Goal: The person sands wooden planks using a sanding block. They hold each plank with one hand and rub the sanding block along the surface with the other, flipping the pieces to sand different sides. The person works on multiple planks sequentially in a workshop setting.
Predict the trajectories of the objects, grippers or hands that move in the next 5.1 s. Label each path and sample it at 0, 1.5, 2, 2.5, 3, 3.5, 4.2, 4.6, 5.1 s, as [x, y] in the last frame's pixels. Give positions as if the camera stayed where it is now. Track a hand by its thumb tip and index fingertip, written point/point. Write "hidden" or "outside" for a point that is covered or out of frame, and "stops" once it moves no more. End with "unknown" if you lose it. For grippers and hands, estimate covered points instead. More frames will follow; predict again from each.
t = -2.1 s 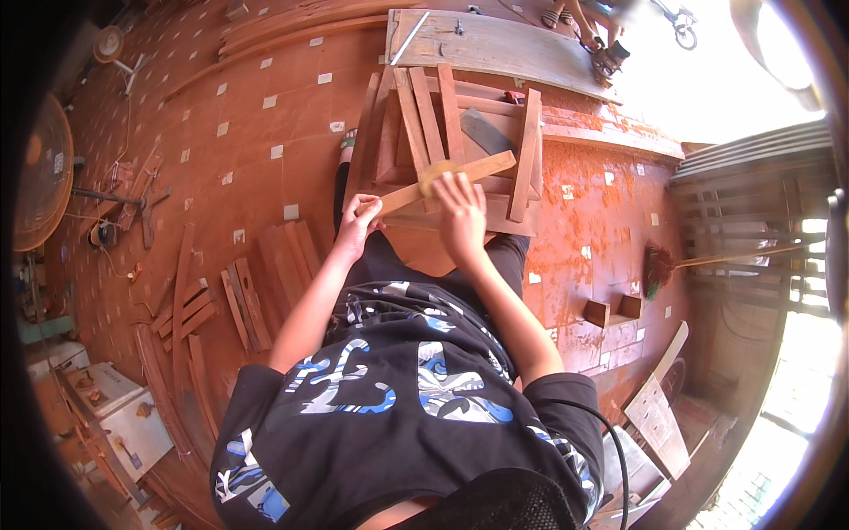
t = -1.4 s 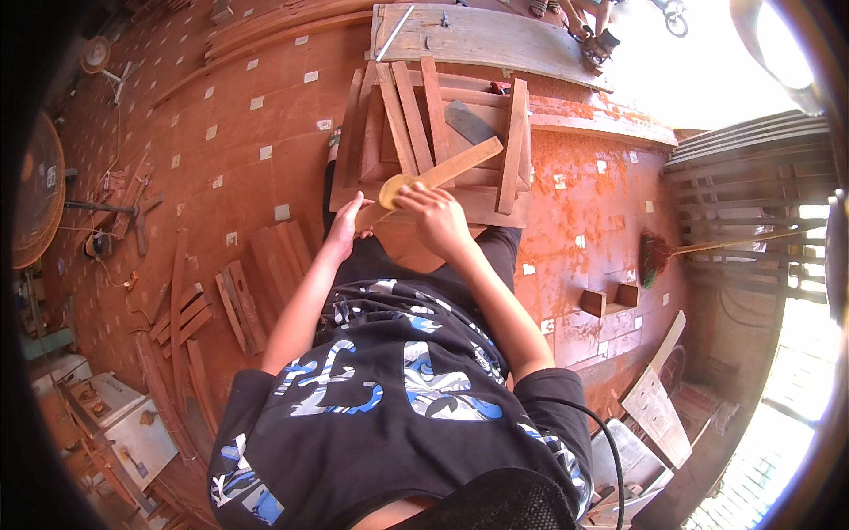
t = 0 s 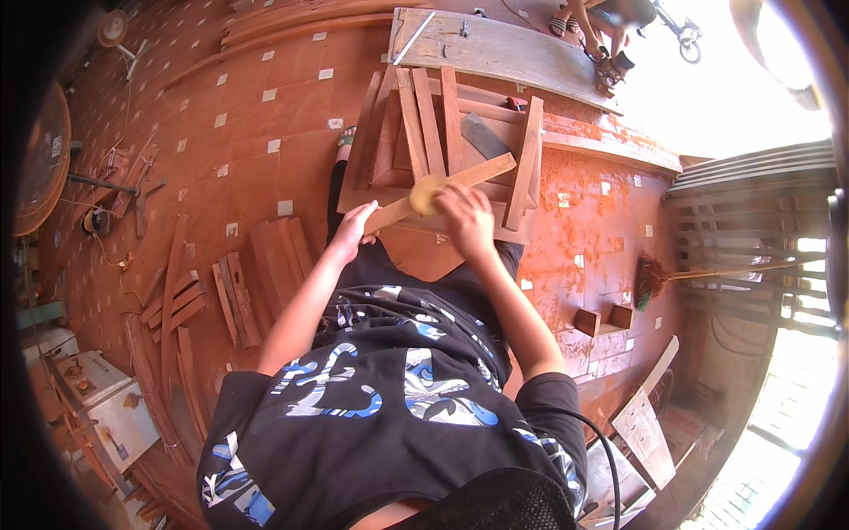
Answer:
round yellow sanding disc: [430, 195] [390, 218] [449, 198] [504, 164] [403, 207] [399, 203] [436, 180] [452, 183] [473, 188]
left hand: [371, 201]/[381, 211] [371, 199]/[381, 212] [368, 197]/[382, 213] [362, 191]/[382, 215] [360, 194]/[377, 213] [353, 191]/[376, 208] [349, 191]/[374, 211] [368, 201]/[381, 205] [380, 220]/[393, 213]
right hand: [448, 209]/[442, 201] [418, 224]/[408, 213] [466, 214]/[457, 202] [506, 181]/[499, 173] [424, 226]/[411, 212] [422, 220]/[410, 204] [445, 207]/[443, 184] [427, 215]/[424, 202] [479, 197]/[478, 194]

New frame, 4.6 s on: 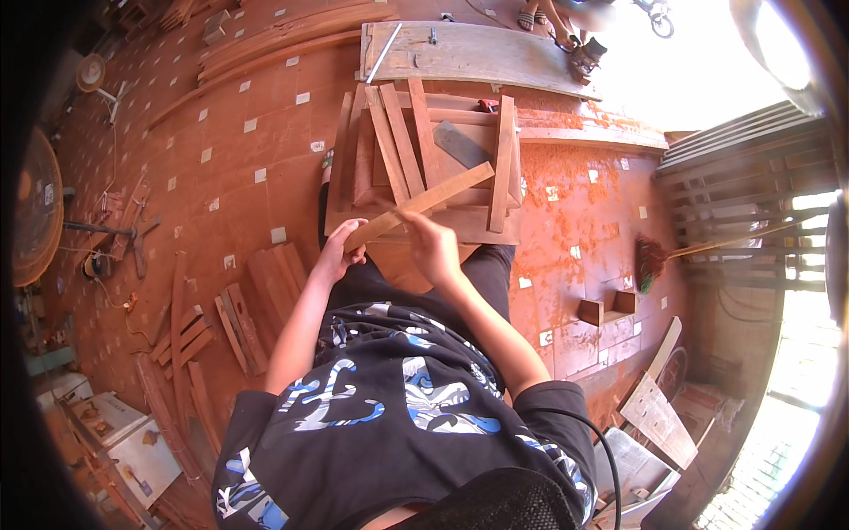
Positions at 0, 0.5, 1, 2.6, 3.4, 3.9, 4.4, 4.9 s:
narrow wooden plank: [418, 205] [426, 217] [429, 219] [409, 196] stops
round yellow sanding disc: [432, 194] [453, 196] [463, 198] [404, 199] [431, 184] hidden hidden hidden
left hand: [353, 221]/[367, 224] [366, 238]/[379, 229] [373, 243]/[382, 244] [354, 222]/[366, 232] [348, 223]/[361, 236] [340, 217]/[355, 228] stops
right hand: [410, 228]/[406, 216] [460, 204]/[459, 201] [468, 205]/[469, 201] [389, 214]/[403, 184] [418, 174]/[426, 155] [350, 248]/[347, 220] [418, 160]/[426, 139] [368, 237]/[362, 213]

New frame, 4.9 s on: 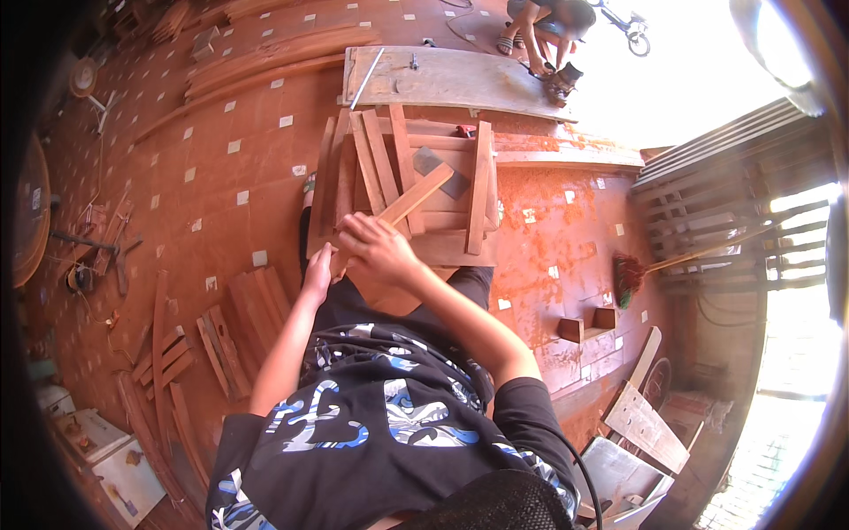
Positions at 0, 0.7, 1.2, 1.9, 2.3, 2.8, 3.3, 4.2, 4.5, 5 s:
left hand: [325, 240]/[339, 252] [323, 243]/[336, 252] [324, 238]/[338, 252] [315, 236]/[337, 253] [315, 237]/[336, 253] [319, 236]/[337, 251] [317, 238]/[336, 253] [316, 238]/[332, 250] [319, 238]/[334, 249] [305, 239]/[332, 242]
right hand: [350, 261]/[344, 237] [342, 270]/[333, 243] [412, 183]/[420, 167] [405, 187]/[413, 165] [373, 213]/[382, 190] [421, 181]/[421, 171] [392, 196]/[396, 186] [351, 242]/[356, 214] [346, 250]/[354, 216] [324, 275]/[324, 248]

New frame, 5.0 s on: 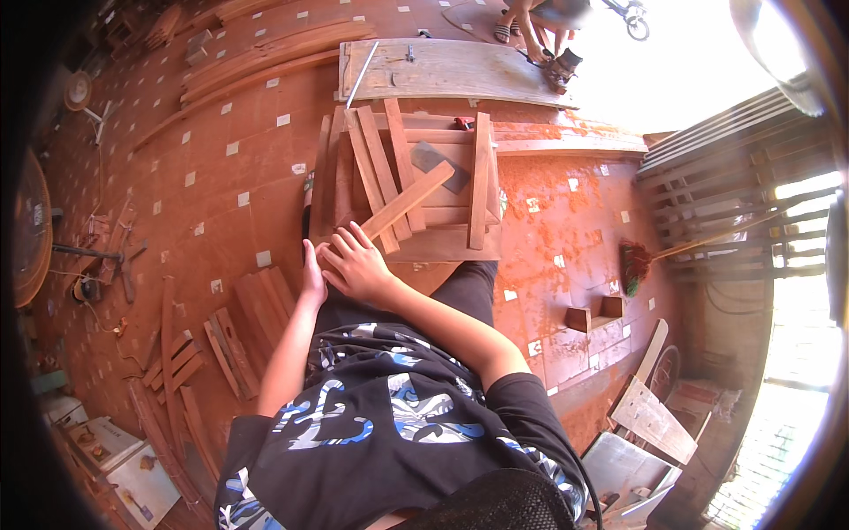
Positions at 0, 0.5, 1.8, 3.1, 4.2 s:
right hand: [326, 276]/[325, 249] [329, 289]/[320, 253] [402, 199]/[415, 176] [325, 259]/[340, 217] [342, 242]/[358, 200]

